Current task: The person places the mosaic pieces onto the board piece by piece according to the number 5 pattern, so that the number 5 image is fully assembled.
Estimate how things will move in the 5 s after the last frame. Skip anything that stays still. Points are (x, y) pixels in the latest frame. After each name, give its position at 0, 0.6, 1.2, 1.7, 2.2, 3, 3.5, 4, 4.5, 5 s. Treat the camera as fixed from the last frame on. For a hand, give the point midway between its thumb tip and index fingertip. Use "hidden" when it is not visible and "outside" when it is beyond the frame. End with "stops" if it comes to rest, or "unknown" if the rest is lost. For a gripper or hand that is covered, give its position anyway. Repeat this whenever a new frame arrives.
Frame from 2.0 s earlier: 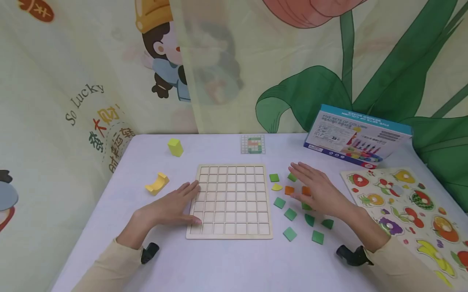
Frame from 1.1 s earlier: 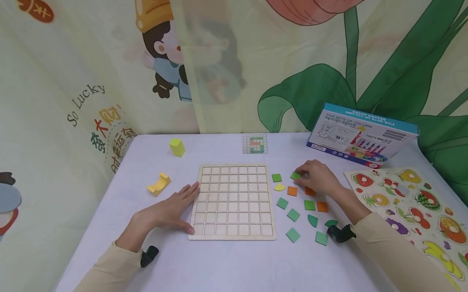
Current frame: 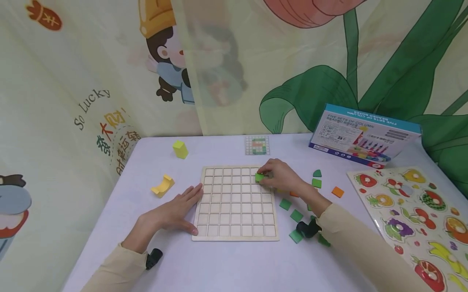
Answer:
light green square tile: (279, 179) (279, 179) (279, 179) (279, 179) (278, 178) (260, 172) (245, 179) stops
right hand: (258, 179) (253, 180) (270, 170) (280, 176) (279, 178) (260, 173) (245, 180) (245, 181) (251, 177) (302, 172)

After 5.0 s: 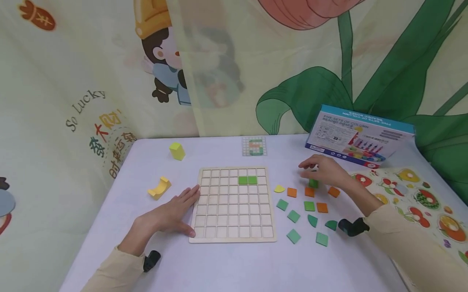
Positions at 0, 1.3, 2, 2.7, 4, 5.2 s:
light green square tile: (314, 184) (306, 177) (243, 176) (233, 180) stops
dark green quarter-circle tile: (314, 174) (314, 174) (314, 174) (314, 174) (313, 174) (285, 170)
right hand: (299, 172) (305, 179) (241, 178) (231, 182) (308, 171) (284, 171)

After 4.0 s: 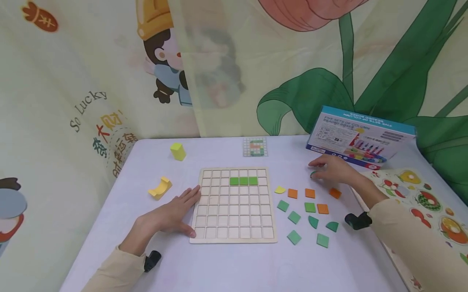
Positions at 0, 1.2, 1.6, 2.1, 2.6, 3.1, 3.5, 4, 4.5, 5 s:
dark green quarter-circle tile: (314, 175) (286, 171) (250, 174) (224, 181) stops
right hand: (309, 172) (285, 172) (248, 176) (221, 184) (220, 184) (222, 184) (238, 176) (285, 185) (293, 195) (292, 194)

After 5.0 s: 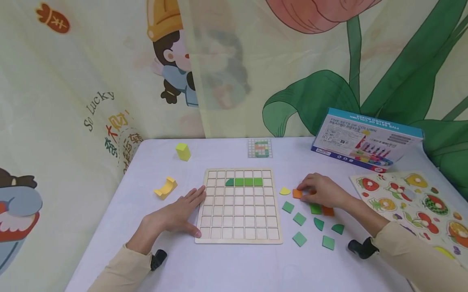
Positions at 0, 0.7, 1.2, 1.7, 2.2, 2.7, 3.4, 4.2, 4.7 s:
orange square tile: (297, 194) (243, 192) (230, 191) stops
orange square tile: (315, 195) (315, 195) (315, 195) (315, 195) (315, 195) (315, 195) (315, 193) (268, 189) (230, 199)
right hand: (297, 195) (244, 193) (230, 192) (228, 192) (237, 187) (296, 185) (315, 196) (268, 191) (232, 201)

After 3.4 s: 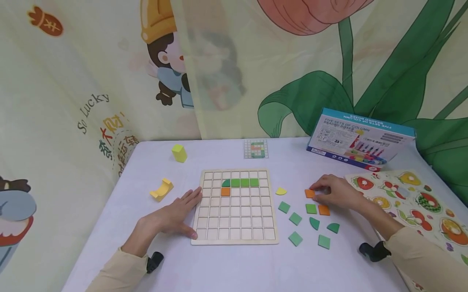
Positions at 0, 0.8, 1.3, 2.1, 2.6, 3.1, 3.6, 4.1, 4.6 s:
orange square tile: (310, 193) (264, 189) (226, 200) stops
orange square tile: (335, 195) (335, 195) (335, 195) (335, 195) (335, 195) (335, 194) (335, 194) (330, 191) (294, 185)
right hand: (310, 195) (264, 191) (228, 201) (225, 202) (238, 198) (307, 186) (333, 196) (328, 194) (292, 187)

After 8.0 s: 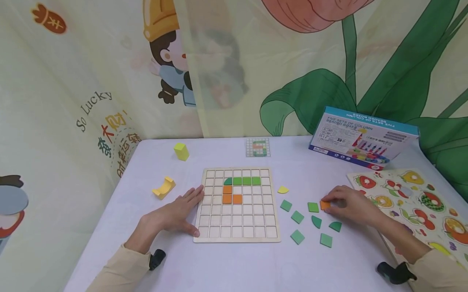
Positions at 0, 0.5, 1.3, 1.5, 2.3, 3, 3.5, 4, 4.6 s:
orange square tile: (325, 205) (315, 196) (247, 199) stops
yellow quarter-circle tile: (283, 190) (283, 190) (283, 190) (283, 190) (283, 190) (283, 190) (283, 191) (281, 184) (259, 194)
right hand: (323, 208) (313, 199) (245, 201) (244, 201) (252, 200) (282, 191) (282, 192) (277, 186) (259, 194)

